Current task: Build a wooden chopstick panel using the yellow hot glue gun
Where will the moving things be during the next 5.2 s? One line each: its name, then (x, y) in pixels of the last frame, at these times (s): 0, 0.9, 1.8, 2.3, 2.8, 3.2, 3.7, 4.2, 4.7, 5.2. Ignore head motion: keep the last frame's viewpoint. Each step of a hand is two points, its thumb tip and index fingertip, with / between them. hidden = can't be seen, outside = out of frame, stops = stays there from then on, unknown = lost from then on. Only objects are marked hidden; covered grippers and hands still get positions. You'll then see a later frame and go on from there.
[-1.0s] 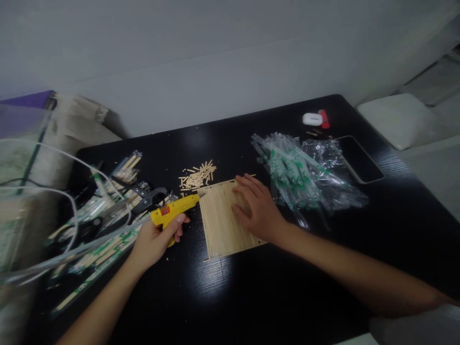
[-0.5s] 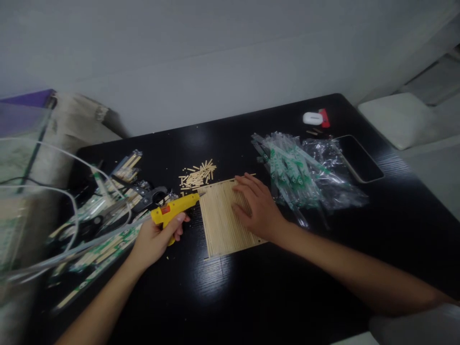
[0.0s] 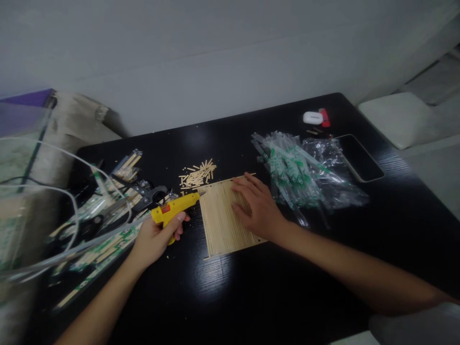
yellow hot glue gun: (175, 208) (175, 208) (175, 208) (172, 205) (171, 206) (172, 207) (178, 217) (183, 222) stops
wooden chopstick panel: (233, 215) (233, 215) (233, 215) (233, 214) (234, 216) (251, 223) stops
left hand: (185, 214)/(187, 221) (187, 214)/(187, 222) (187, 214)/(187, 223) (185, 209)/(185, 221) (184, 209)/(186, 221) (180, 211)/(185, 222) (185, 220)/(185, 236) (190, 228)/(185, 240) (188, 226)/(182, 241) (190, 225)/(181, 237)
right hand: (235, 203)/(230, 190) (235, 204)/(226, 190) (235, 204)/(227, 190) (230, 209)/(227, 190) (232, 209)/(228, 187) (246, 215)/(227, 192) (234, 221)/(219, 207) (230, 232)/(218, 223) (229, 224)/(221, 203) (230, 226)/(222, 205)

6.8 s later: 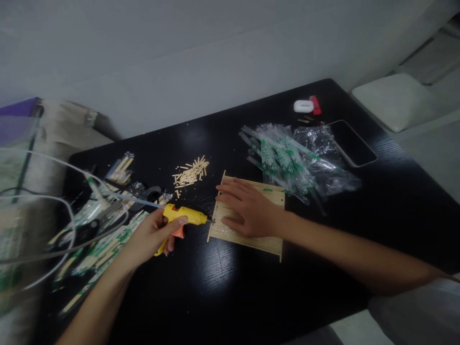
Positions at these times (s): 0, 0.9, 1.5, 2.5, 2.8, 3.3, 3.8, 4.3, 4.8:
left hand: (188, 218)/(179, 227) (188, 219)/(180, 225) (188, 224)/(179, 229) (188, 227)/(179, 230) (189, 222)/(180, 229) (186, 229)/(178, 234) (189, 221)/(179, 229) (189, 215)/(180, 223) (188, 213)/(180, 222)

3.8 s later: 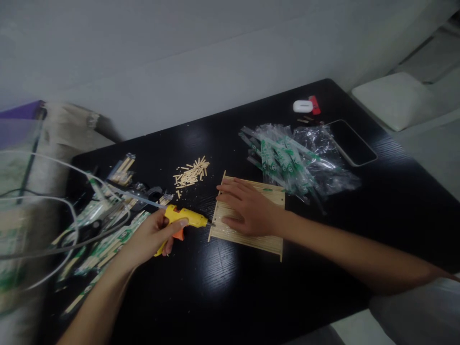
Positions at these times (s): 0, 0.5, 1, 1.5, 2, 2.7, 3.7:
yellow hot glue gun: (182, 218) (183, 214) (184, 213) (184, 211) stops
left hand: (190, 221)/(180, 229) (189, 214)/(181, 223) (189, 213)/(181, 222) (190, 209)/(182, 221) (190, 212)/(182, 221) (191, 213)/(183, 220) (193, 209)/(184, 221)
right hand: (224, 219)/(215, 201) (224, 219)/(216, 201) (221, 227)/(215, 200) stops

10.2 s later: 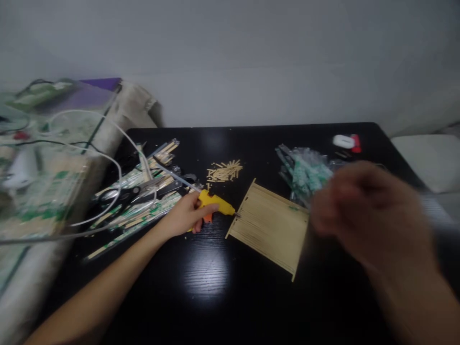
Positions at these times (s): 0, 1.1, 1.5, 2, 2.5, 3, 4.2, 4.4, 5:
left hand: (219, 206)/(210, 210) (226, 199)/(214, 206) (224, 204)/(212, 212) (223, 198)/(212, 208) (223, 202)/(210, 210) (221, 198)/(209, 208) (221, 204)/(208, 211) (221, 207)/(208, 215) (222, 201)/(209, 210)

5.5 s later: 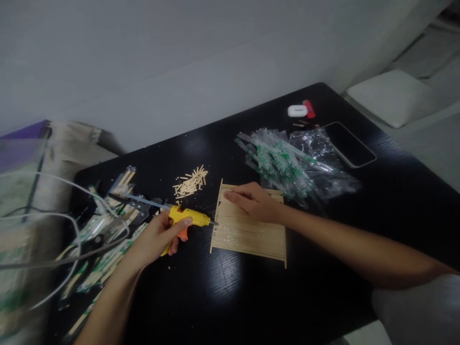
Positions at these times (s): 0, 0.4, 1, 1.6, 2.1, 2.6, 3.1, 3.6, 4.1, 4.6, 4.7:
wooden chopstick panel: (250, 221) (250, 221) (250, 221) (250, 221) (250, 221) (250, 221) (253, 231) stops
left hand: (194, 222)/(185, 234) (192, 219)/(184, 234) (192, 218)/(184, 233) (193, 216)/(185, 229) (194, 213)/(187, 227) (194, 219)/(185, 234) (194, 216)/(185, 229) (192, 212)/(186, 228) (191, 216)/(184, 231) stops
right hand: (224, 193)/(248, 203) (224, 194)/(248, 203) (224, 195)/(249, 203) (224, 194)/(248, 203) (225, 193)/(247, 203) (231, 197)/(230, 200) (227, 210)/(227, 211) stops

